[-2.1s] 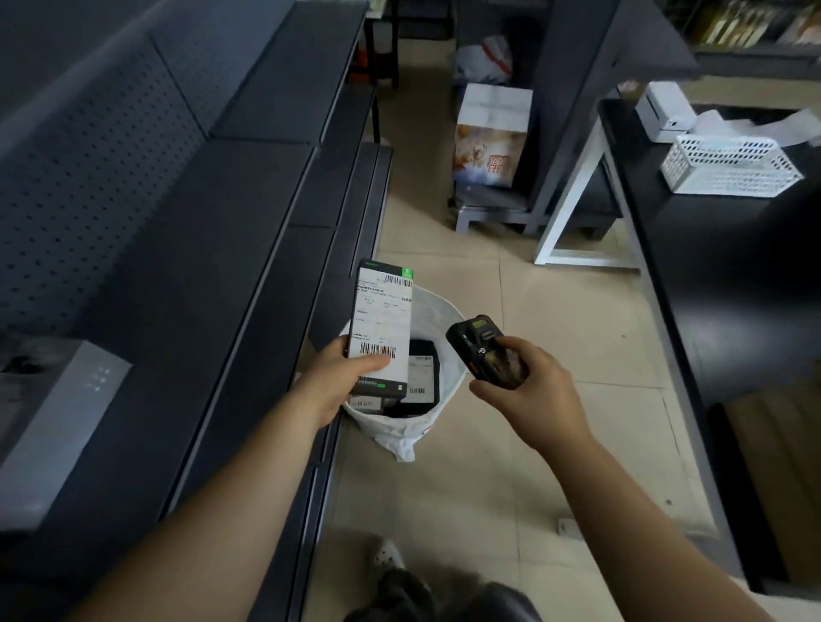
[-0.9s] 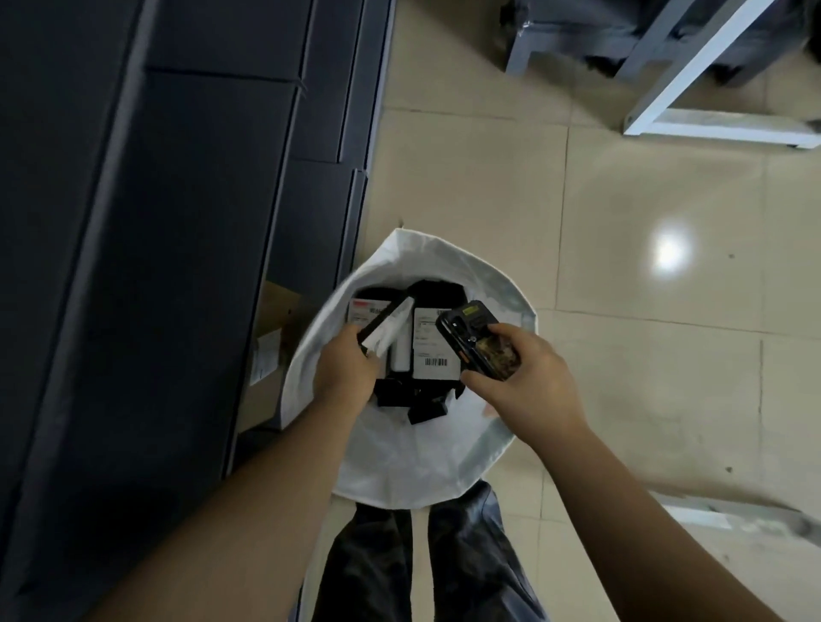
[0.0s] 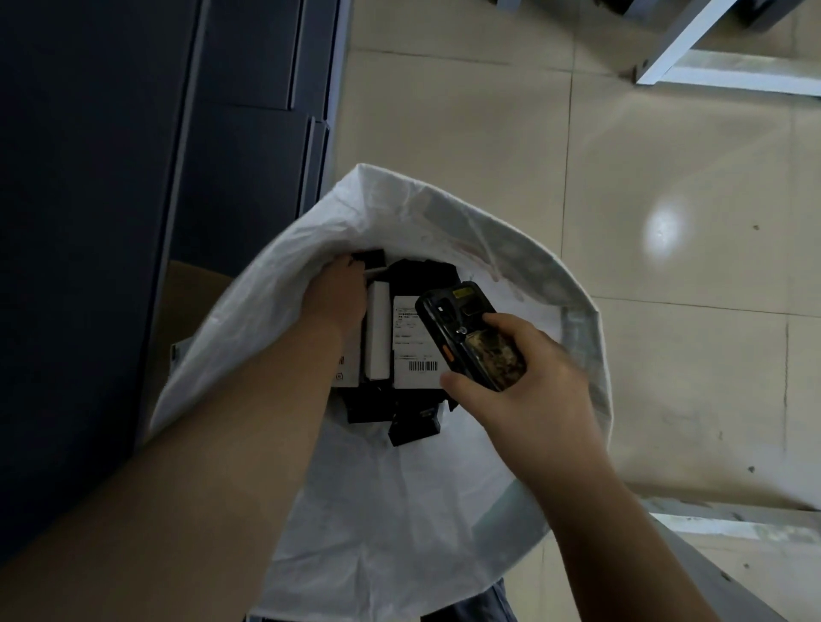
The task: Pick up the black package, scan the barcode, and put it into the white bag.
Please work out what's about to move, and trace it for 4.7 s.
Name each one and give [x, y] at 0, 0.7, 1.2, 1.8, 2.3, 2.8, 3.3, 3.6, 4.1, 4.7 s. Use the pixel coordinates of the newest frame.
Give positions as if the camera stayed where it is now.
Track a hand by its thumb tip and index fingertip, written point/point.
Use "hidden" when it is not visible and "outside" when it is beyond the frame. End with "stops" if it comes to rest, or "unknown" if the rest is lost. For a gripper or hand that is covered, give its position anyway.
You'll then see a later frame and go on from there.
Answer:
black handheld barcode scanner: [471, 337] [511, 336] hidden hidden hidden hidden hidden hidden hidden hidden
slim black and green box with shipping label: [367, 262] [334, 515] hidden hidden hidden hidden hidden hidden hidden hidden
left hand: [355, 279]/[359, 260] [356, 326]/[351, 287] unknown
right hand: [445, 377]/[482, 313] [472, 417]/[514, 297] unknown

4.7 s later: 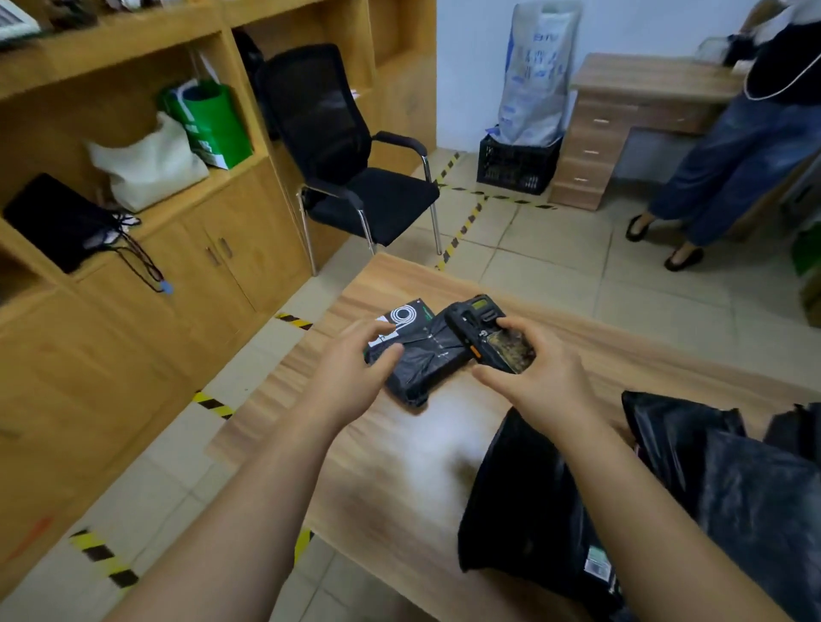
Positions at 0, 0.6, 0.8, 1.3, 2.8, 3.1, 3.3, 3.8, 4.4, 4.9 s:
black handheld barcode scanner: [490, 335] [487, 343] [491, 361] [520, 365] [563, 291] [510, 282] [460, 266] [478, 307] hidden hidden
small black plastic package with white label: [425, 358] [436, 347] [439, 348] [450, 347] [458, 189] [416, 183] [382, 173] [414, 246] outside hidden
left hand: [398, 346]/[397, 329] [425, 361]/[415, 335] [433, 381]/[422, 337] [445, 339]/[441, 335] [448, 226]/[422, 199] [405, 218]/[382, 190] [364, 201]/[347, 179] [390, 270]/[384, 239] outside unknown
right hand: [474, 371]/[492, 323] [468, 364]/[495, 335] [471, 378]/[501, 355] [499, 386]/[529, 358] [545, 335]/[572, 268] [491, 328]/[522, 259] [441, 309]/[475, 246] [439, 339]/[497, 291] unknown

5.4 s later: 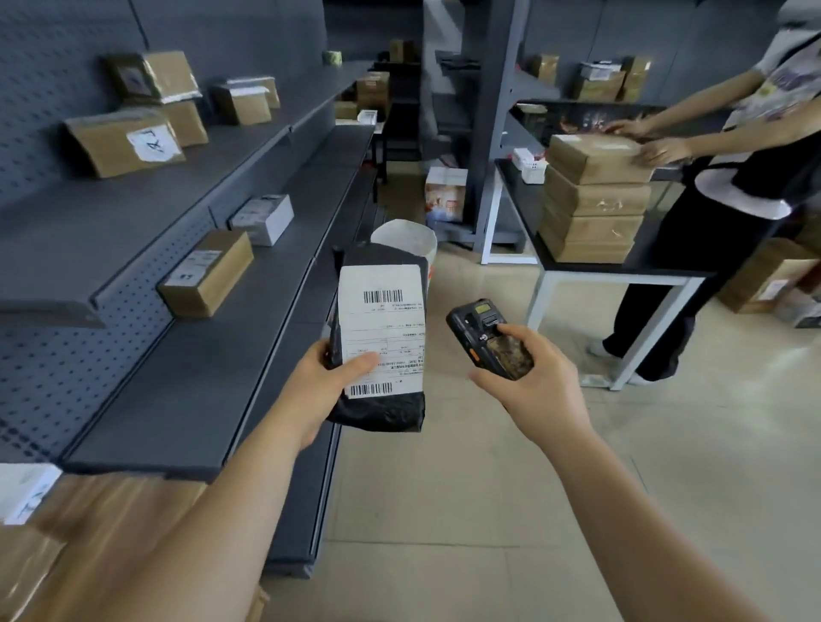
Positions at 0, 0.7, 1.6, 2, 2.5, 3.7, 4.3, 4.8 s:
black handheld barcode scanner: [490, 340] [446, 217] [453, 172] [443, 179] [432, 206] [414, 244] [415, 249] [417, 242]
small black plastic package with white label: [380, 339] [378, 216] [411, 170] [404, 180] [402, 219] [383, 274] [384, 283] [386, 269]
left hand: [379, 355]/[364, 342] [377, 228]/[368, 223] [410, 176]/[403, 176] [406, 182]/[400, 187] [400, 217]/[393, 221] [385, 278]/[372, 277] [381, 285]/[374, 286] [389, 267]/[382, 270]
right hand: [471, 371]/[494, 326] [436, 233]/[448, 209] [447, 181]/[455, 169] [438, 186]/[446, 177] [429, 210]/[434, 206] [411, 246]/[417, 244] [412, 250]/[418, 248] [412, 244]/[418, 241]

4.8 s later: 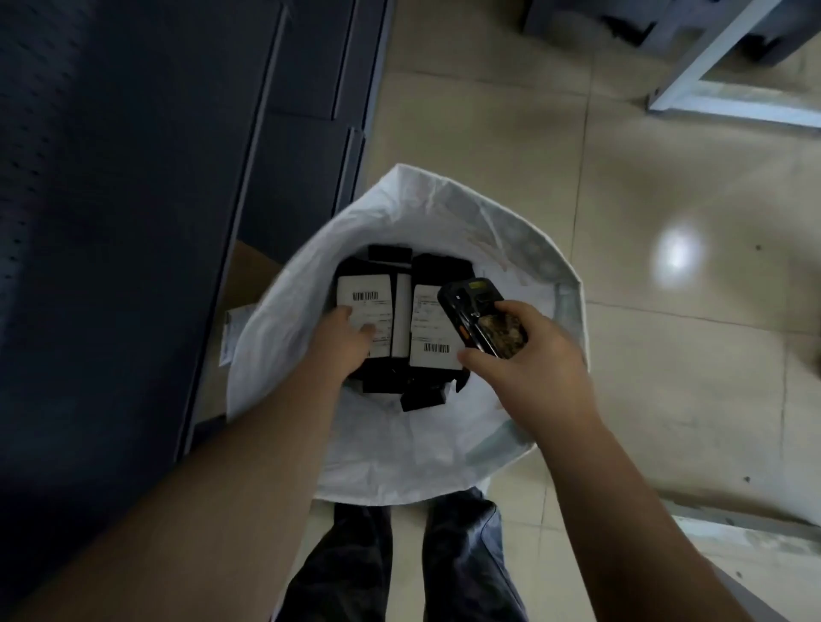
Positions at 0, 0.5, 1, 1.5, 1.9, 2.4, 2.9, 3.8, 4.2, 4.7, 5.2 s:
black handheld barcode scanner: [482, 319] [497, 285] hidden hidden hidden hidden hidden hidden hidden hidden hidden
small black plastic package with white label: [364, 312] [359, 334] [359, 334] hidden hidden hidden hidden hidden hidden hidden hidden
left hand: [369, 321]/[353, 307] [265, 414]/[232, 335] unknown
right hand: [459, 349]/[492, 297] [469, 386]/[499, 243] unknown

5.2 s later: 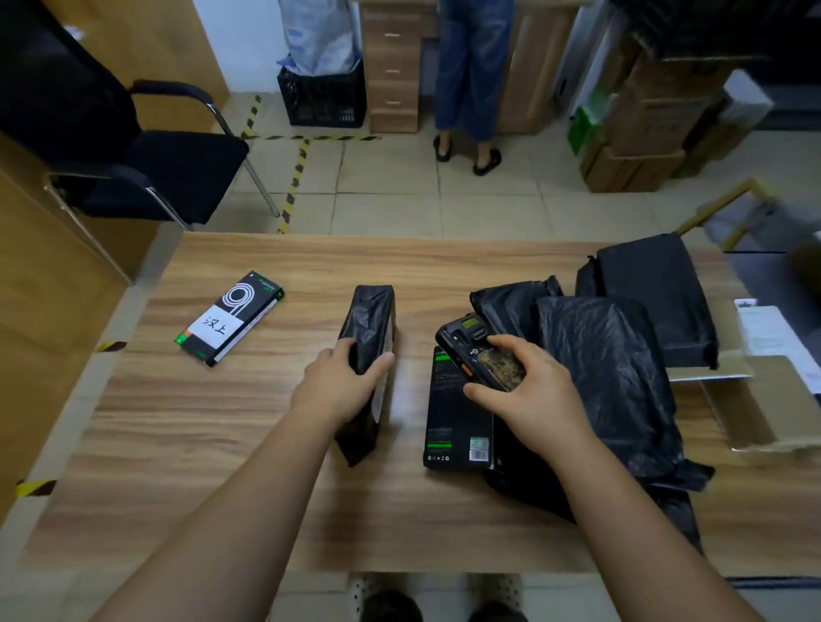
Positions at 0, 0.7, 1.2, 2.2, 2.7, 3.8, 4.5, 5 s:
black handheld barcode scanner: [481, 354] [520, 306] [527, 273] [446, 261] outside hidden hidden hidden
larger black plastic package with white label: [367, 369] [368, 287] [313, 185] [271, 196] [766, 389] outside outside outside
left hand: [386, 355]/[352, 341] [378, 315]/[339, 288] [353, 239]/[245, 189] [251, 235]/[211, 189] [793, 462]/[746, 376] unknown
right hand: [467, 386]/[487, 336] [505, 349]/[526, 286] [519, 346]/[518, 246] [402, 330]/[457, 226] outside unknown

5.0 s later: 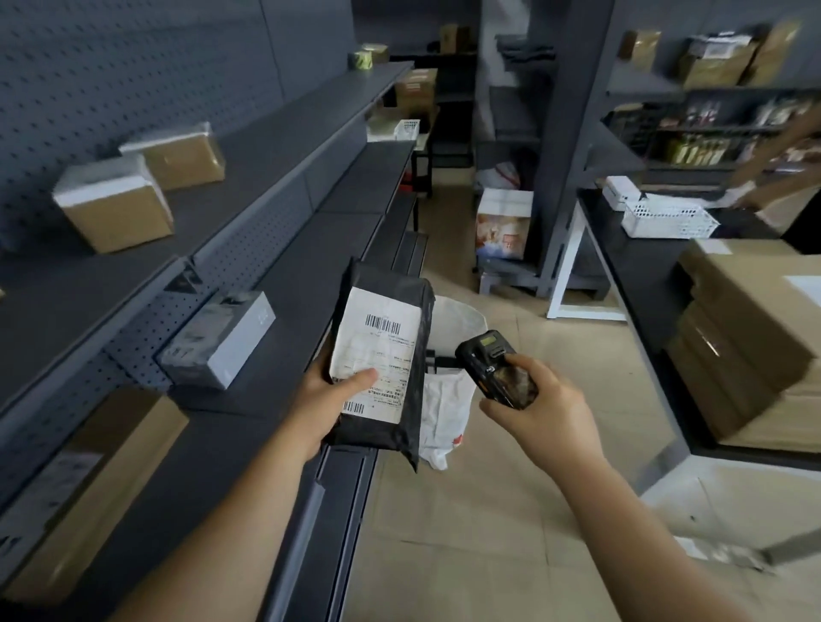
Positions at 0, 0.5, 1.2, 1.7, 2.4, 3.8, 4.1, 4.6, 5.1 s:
black handheld barcode scanner: [496, 369] [499, 305] [475, 308] [478, 327] [486, 329] [367, 223] [352, 308] hidden hidden
larger black plastic package with white label: [378, 359] [421, 298] [429, 316] [437, 348] [453, 374] hidden hidden hidden hidden
left hand: [377, 373]/[367, 353] [419, 303]/[412, 295] [428, 315]/[425, 317] [439, 349]/[435, 351] [453, 377]/[450, 376] [357, 272]/[322, 270] [361, 432]/[303, 436] unknown
right hand: [484, 402]/[504, 356] [490, 324]/[504, 298] [468, 316]/[480, 306] [474, 336]/[481, 324] [480, 338]/[489, 326] [385, 252]/[359, 217] [385, 347]/[330, 296] unknown

